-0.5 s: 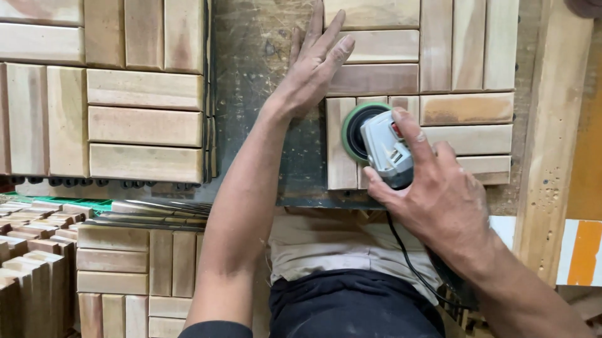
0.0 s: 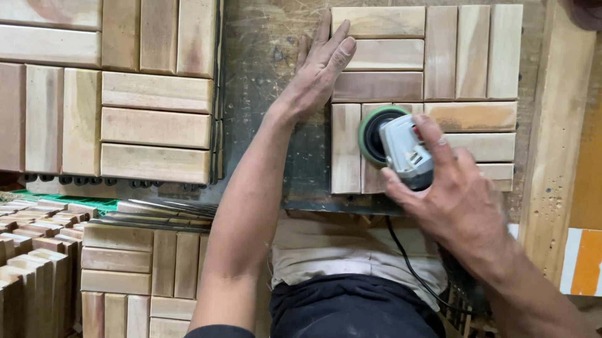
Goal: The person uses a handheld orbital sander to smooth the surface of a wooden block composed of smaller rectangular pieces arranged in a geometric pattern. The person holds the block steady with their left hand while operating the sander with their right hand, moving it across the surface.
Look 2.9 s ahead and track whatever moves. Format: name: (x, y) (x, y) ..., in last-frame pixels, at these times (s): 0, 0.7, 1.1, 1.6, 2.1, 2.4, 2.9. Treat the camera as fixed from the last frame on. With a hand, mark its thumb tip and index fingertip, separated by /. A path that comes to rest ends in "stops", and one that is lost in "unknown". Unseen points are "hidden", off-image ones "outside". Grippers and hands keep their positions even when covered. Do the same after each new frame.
handheld orbital sander with green pad: (406, 150) (557, 167) (430, 173) (373, 146) (374, 151) (375, 143) (368, 171)
left hand: (348, 44)/(346, 21) (367, 64)/(350, 20) (360, 61)/(350, 23) (311, 30)/(322, 12) (316, 32)/(325, 11) (317, 30)/(325, 10) (317, 27)/(332, 16)
right hand: (385, 179)/(419, 111) (525, 170)/(592, 136) (404, 208)/(444, 141) (357, 179)/(377, 108) (360, 190)/(377, 113) (361, 180)/(379, 106) (358, 212)/(369, 136)

